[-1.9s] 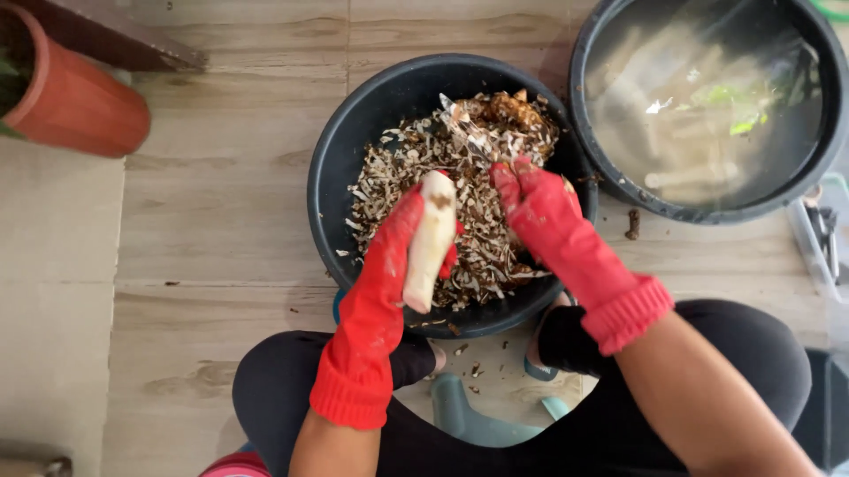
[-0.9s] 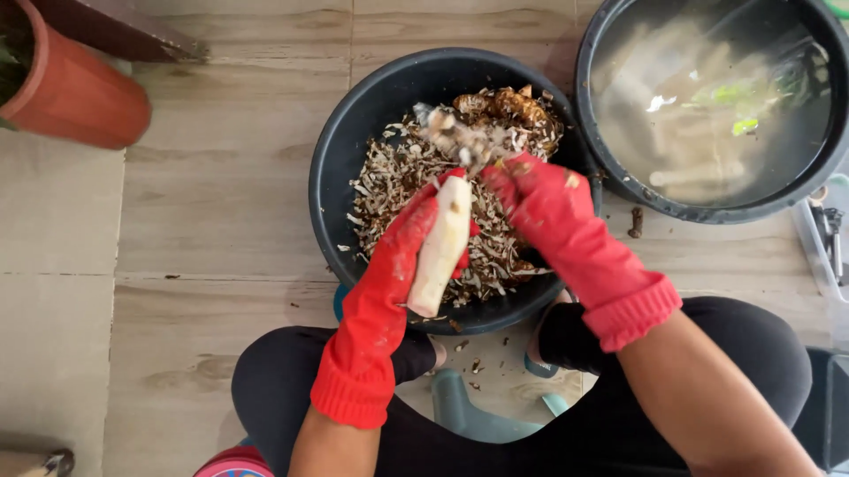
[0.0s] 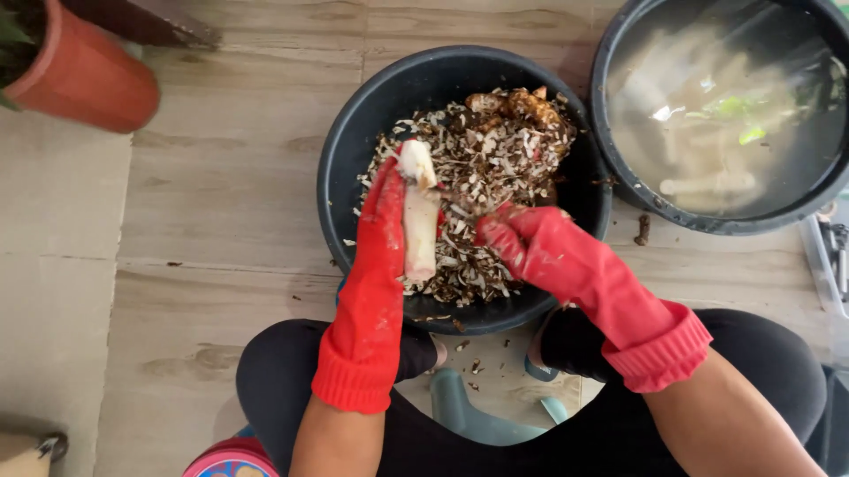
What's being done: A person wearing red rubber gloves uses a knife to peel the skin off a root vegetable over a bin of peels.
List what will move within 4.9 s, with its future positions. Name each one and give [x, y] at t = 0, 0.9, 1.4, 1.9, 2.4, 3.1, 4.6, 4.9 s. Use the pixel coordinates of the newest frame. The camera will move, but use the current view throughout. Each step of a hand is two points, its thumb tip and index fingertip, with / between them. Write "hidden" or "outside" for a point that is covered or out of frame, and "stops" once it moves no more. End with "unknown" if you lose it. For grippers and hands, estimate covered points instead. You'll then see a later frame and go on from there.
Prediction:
metal peeling knife: [462, 212] [477, 176] [520, 154] [504, 162] [503, 158] [633, 101] [474, 146] [454, 158]
short white peeled root: [421, 216] [452, 200] [460, 203] [598, 228] hidden hidden hidden hidden
left hand: [395, 179]/[399, 153] [482, 219]/[457, 166] [454, 174]/[445, 171] [581, 232]/[574, 232] [609, 204]/[595, 198] [474, 222]/[464, 207] [350, 154]/[331, 150] [344, 159]/[323, 171]
right hand: [486, 222]/[496, 253] [499, 200]/[511, 234] [546, 194]/[552, 189] [531, 193]/[562, 219] [581, 183]/[582, 182] [660, 138]/[629, 159] [494, 187]/[481, 182] [465, 192]/[461, 190]

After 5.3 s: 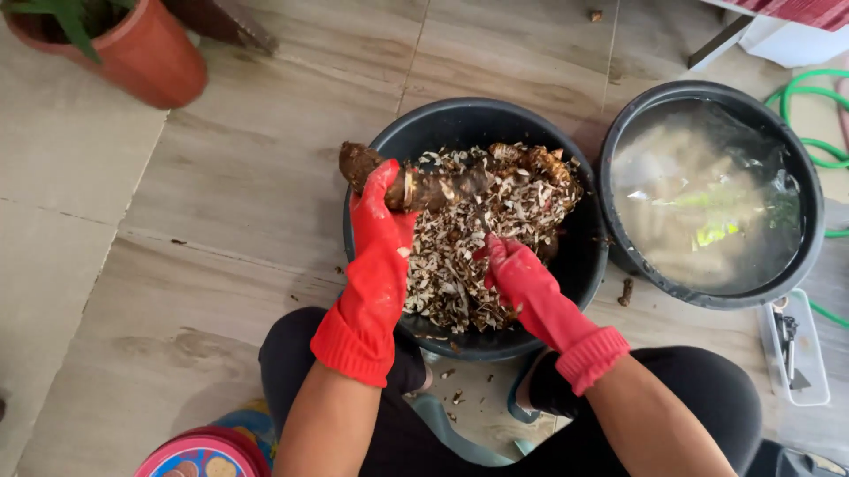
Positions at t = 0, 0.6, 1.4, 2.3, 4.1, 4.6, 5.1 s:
metal peeling knife: [480, 216] [476, 216] [446, 274] [500, 196] [499, 181] [544, 171] [510, 205]
long curved brown-skinned root: [415, 189] [455, 208] [466, 225] [469, 234] [467, 237] [496, 237] [474, 215]
left hand: [393, 161]/[379, 163] [454, 164]/[461, 167] [440, 188]/[451, 191] [458, 183]/[478, 199] [451, 194]/[447, 177] [525, 242]/[498, 204] [506, 224]/[482, 178]
right hand: [491, 237]/[476, 256] [498, 255]/[482, 262] [476, 281]/[476, 281] [512, 227]/[503, 238] [503, 226]/[500, 237] [544, 198]/[530, 198] [533, 236]/[529, 220]

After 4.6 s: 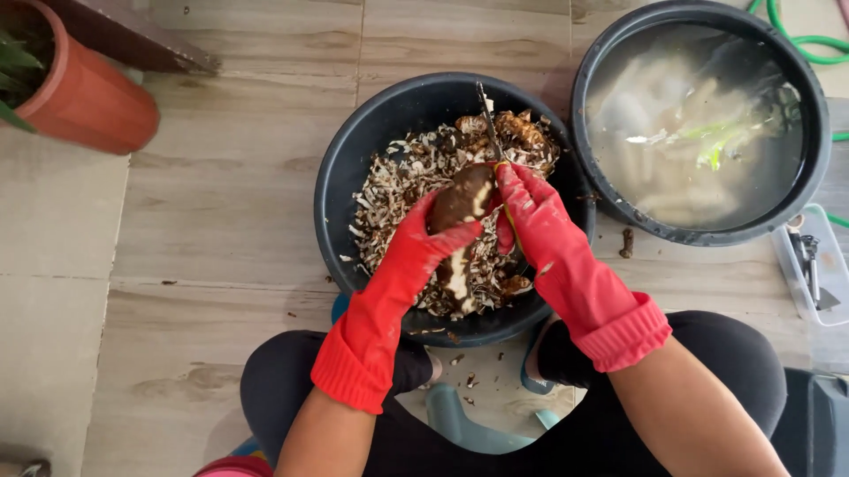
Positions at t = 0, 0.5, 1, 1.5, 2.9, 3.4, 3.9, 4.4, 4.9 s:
metal peeling knife: [495, 143] [468, 186] [472, 184] [463, 190] [474, 165] [430, 218] [477, 158] [445, 180] [463, 162]
long curved brown-skinned root: [459, 225] [431, 208] [448, 218] [421, 216] [429, 216] [431, 237] [445, 250] [431, 243] [431, 243]
left hand: [485, 226]/[457, 187] [464, 211]/[432, 165] [474, 238]/[450, 189] [452, 230]/[423, 178] [409, 176]/[424, 175] [403, 188]/[425, 195] [408, 193]/[431, 201] [409, 193]/[426, 185] [410, 188]/[428, 187]
right hand: [499, 173]/[489, 174] [498, 215]/[494, 198] [485, 211]/[484, 207] [484, 224]/[485, 219] [504, 193]/[498, 193] [467, 235]/[455, 219] [502, 186]/[494, 207] [469, 209]/[472, 195] [494, 187]/[488, 192]

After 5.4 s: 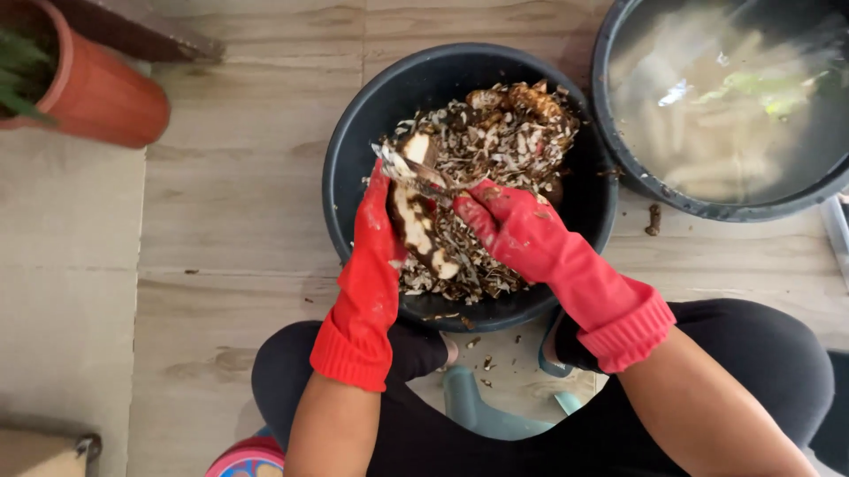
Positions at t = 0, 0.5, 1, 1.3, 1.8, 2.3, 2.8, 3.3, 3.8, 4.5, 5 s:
metal peeling knife: [427, 183] [450, 158] [427, 215] [463, 142] [446, 184] [435, 251] [435, 194] [437, 191] [455, 166] [452, 138] [447, 147]
long curved brown-skinned root: [415, 212] [441, 236] [428, 218] [433, 219] [417, 210] [397, 187] [418, 205] [421, 206] [413, 202] [446, 219] [433, 220]
left hand: [378, 166]/[402, 157] [415, 181]/[444, 191] [397, 171]/[428, 175] [396, 169]/[434, 179] [406, 163]/[418, 154] [384, 152]/[402, 144] [399, 162]/[422, 155] [398, 164]/[425, 157] [383, 162]/[404, 151] [415, 174]/[439, 173] [412, 173]/[417, 152]
right hand: [458, 206]/[460, 196] [470, 198]/[474, 190] [461, 227]/[465, 227] [494, 168]/[504, 162] [473, 208]/[476, 201] [482, 257]/[486, 273] [473, 223]/[482, 229] [471, 218]/[482, 218] [480, 199]/[474, 219] [481, 172]/[472, 197] [497, 174]/[483, 171]

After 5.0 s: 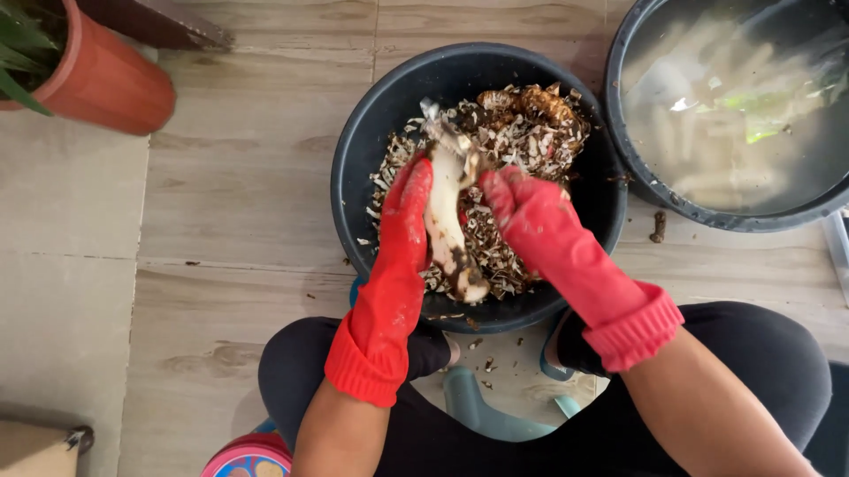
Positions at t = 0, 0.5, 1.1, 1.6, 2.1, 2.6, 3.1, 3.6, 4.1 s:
metal peeling knife: [460, 147] [491, 143] [447, 212] [443, 215] [448, 228] [482, 145] [472, 172] [467, 167] [487, 131]
long curved brown-skinned root: [446, 220] [452, 222] [398, 182] [418, 194] [422, 192] [461, 218] [456, 209] [456, 209] [466, 230]
left hand: [428, 172]/[431, 151] [438, 175]/[432, 151] [363, 148]/[407, 135] [399, 145]/[447, 137] [423, 128]/[463, 132] [439, 139]/[465, 152] [430, 176]/[435, 166] [445, 201]/[436, 164] [457, 176]/[484, 184]
right hand: [511, 175]/[495, 172] [517, 166]/[515, 191] [488, 232]/[474, 240] [477, 236]/[489, 244] [482, 242]/[494, 248] [501, 178]/[507, 187] [487, 199]/[494, 206] [499, 190]/[489, 203] [509, 176]/[511, 176]

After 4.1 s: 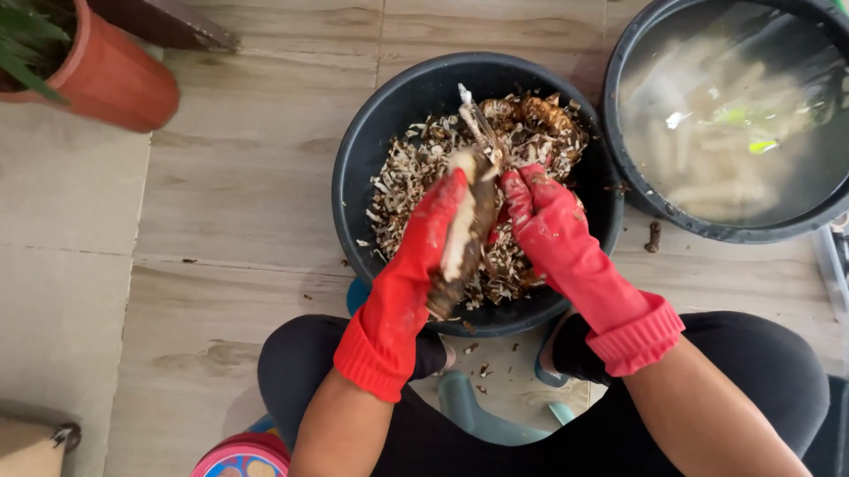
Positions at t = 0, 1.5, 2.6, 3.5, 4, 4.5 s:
metal peeling knife: [487, 136] [446, 235] [501, 145] [498, 133] [465, 169] [477, 155]
long curved brown-skinned root: [464, 232] [413, 190] [477, 243] [454, 227] [420, 196] [453, 218]
left hand: [457, 179]/[483, 188] [396, 153]/[388, 138] [468, 168]/[502, 175] [439, 177]/[462, 176] [395, 153]/[431, 143] [425, 152]/[461, 167]
right hand: [507, 181]/[509, 181] [482, 257]/[490, 260] [516, 178]/[513, 198] [506, 174]/[505, 187] [500, 205]/[493, 205] [490, 196]/[492, 197]

